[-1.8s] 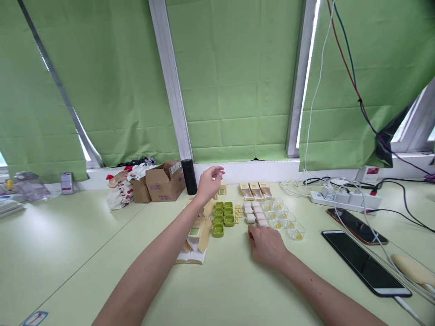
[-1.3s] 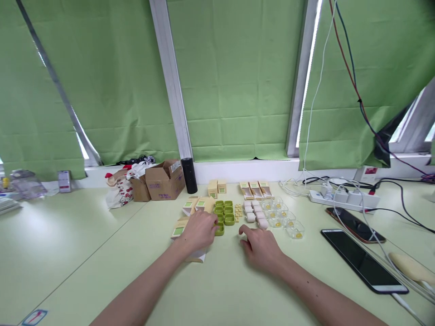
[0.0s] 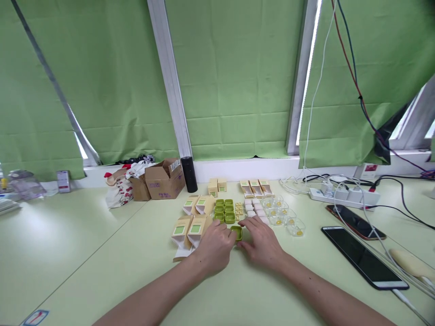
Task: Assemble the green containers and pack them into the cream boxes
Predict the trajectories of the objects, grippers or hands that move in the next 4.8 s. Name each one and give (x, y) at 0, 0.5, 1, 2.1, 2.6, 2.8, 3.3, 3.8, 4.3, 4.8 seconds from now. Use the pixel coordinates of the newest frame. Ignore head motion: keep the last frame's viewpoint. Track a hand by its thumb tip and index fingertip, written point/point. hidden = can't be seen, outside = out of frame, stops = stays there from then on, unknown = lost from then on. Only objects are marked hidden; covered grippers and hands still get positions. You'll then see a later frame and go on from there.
green plastic container: (236, 233) (240, 223) (242, 219) (241, 218) (242, 217) (242, 220) (233, 215) (230, 210) stops
left hand: (227, 243)/(231, 247) (226, 224)/(233, 221) (231, 221)/(241, 207) (237, 220)/(235, 212) (235, 223)/(236, 211) (235, 226)/(241, 211) (233, 222)/(236, 208) (233, 218)/(227, 203) stops
right hand: (242, 241)/(239, 227) (245, 230)/(242, 217) (247, 226)/(247, 212) (245, 226)/(242, 212) (247, 222)/(243, 212) (246, 223)/(242, 214) (249, 222)/(243, 214) (244, 233)/(236, 222) (241, 233)/(236, 225) (251, 223)/(245, 227)

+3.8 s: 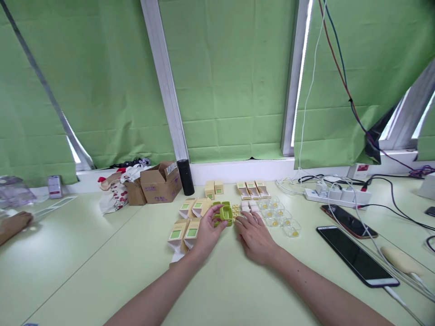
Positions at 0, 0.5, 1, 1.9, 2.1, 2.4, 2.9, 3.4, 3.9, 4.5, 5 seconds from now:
green plastic container: (226, 213) (227, 214) (226, 214) (229, 217) (230, 217) (231, 218) (235, 224) (237, 225) (237, 228) stops
small yellow ring-ended pin: hidden hidden (241, 227) (248, 216) (247, 215) (244, 217) (241, 223) (241, 225) (241, 227) hidden hidden
left hand: (229, 221)/(223, 206) (230, 221)/(224, 207) (230, 222)/(223, 207) (232, 224)/(226, 210) (232, 224)/(226, 211) (233, 225)/(227, 212) (237, 232)/(232, 217) (238, 234)/(234, 218) (238, 238)/(237, 220) stops
right hand: (240, 235)/(233, 225) (237, 236)/(233, 228) (248, 225)/(242, 230) (250, 211)/(251, 222) (250, 212)/(251, 219) (246, 219)/(247, 216) (244, 225)/(242, 223) (247, 227)/(240, 225) (246, 228)/(240, 229) (245, 228)/(238, 231) (244, 227)/(237, 232)

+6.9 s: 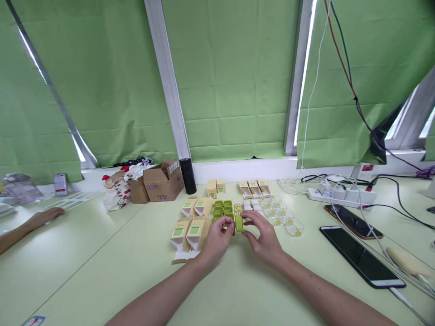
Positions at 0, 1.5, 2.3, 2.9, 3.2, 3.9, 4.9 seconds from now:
left hand: (237, 224)/(234, 228) (236, 221)/(234, 227) (236, 221)/(233, 227) (230, 219)/(229, 218) (236, 230)/(235, 213) stops
right hand: (247, 231)/(239, 217) (247, 230)/(241, 215) (248, 230)/(242, 214) (250, 228)/(243, 213) (248, 229)/(241, 216) (247, 230)/(237, 223) (248, 229)/(237, 226)

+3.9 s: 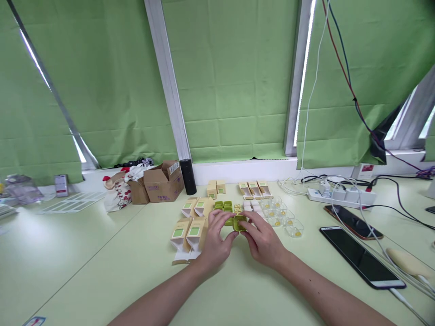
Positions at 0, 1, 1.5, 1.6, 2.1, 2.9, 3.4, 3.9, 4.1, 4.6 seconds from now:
green plastic container: (239, 224) (239, 222) (241, 219) (241, 217) (241, 221) (238, 222) (230, 216) stops
small yellow ring-ended pin: hidden hidden hidden (238, 226) (235, 224) (231, 223) (224, 218) hidden hidden hidden
white rounded insert: hidden hidden hidden hidden hidden hidden (259, 220) (260, 221) (252, 219) (247, 217)
left hand: (236, 231)/(237, 217) (237, 229)/(237, 216) (236, 228)/(235, 213) (235, 227)/(234, 214) (236, 231)/(239, 215) (234, 230)/(236, 216) (236, 224)/(228, 210) stops
right hand: (247, 231)/(237, 224) (247, 229)/(236, 227) (247, 226)/(244, 221) (248, 222)/(246, 222) (248, 217)/(248, 226) (252, 212)/(251, 220) (267, 226)/(261, 218) (269, 226)/(264, 220) (255, 222)/(255, 218) (251, 219)/(249, 216)

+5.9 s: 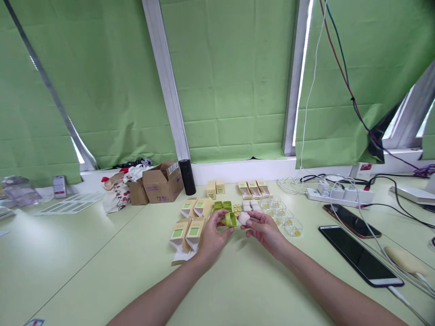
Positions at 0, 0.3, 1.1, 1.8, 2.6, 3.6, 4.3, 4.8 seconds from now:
green plastic container: (230, 219) (233, 221) (235, 225) (236, 224) (237, 225) (234, 219) stops
white rounded insert: (244, 218) (242, 221) (242, 224) (243, 224) (243, 223) (239, 222) (240, 228) (240, 227)
left hand: (235, 228)/(229, 214) (235, 230)/(230, 215) (236, 235)/(234, 218) (237, 234)/(235, 217) (238, 235)/(234, 219) (234, 228)/(234, 212) (239, 225)/(239, 215) (241, 225)/(239, 216)
right hand: (245, 222)/(244, 215) (242, 223)/(243, 220) (241, 225)/(241, 224) (242, 224)/(241, 225) (241, 222)/(240, 227) (240, 224)/(240, 220) (241, 231)/(233, 220) (242, 229)/(233, 220)

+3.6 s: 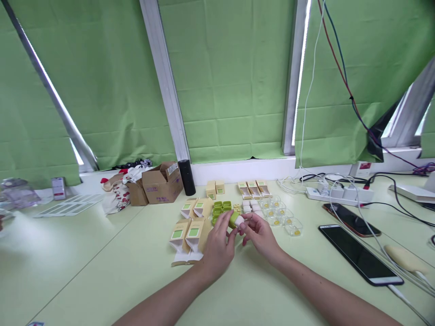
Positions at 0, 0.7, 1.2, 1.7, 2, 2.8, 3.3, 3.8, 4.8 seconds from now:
left hand: (234, 228)/(234, 212) (239, 225)/(239, 215) (240, 225)/(238, 216) (240, 225)/(238, 215) (244, 230)/(242, 216) (244, 227)/(241, 216) (244, 227)/(241, 215) (243, 229)/(239, 212) (233, 228)/(239, 214)
right hand: (240, 224)/(240, 220) (241, 232)/(233, 221) (242, 230)/(233, 220) (242, 230)/(233, 221) (245, 232)/(234, 220) (244, 231)/(235, 223) (244, 231)/(235, 221) (246, 229)/(240, 216) (245, 217)/(244, 215)

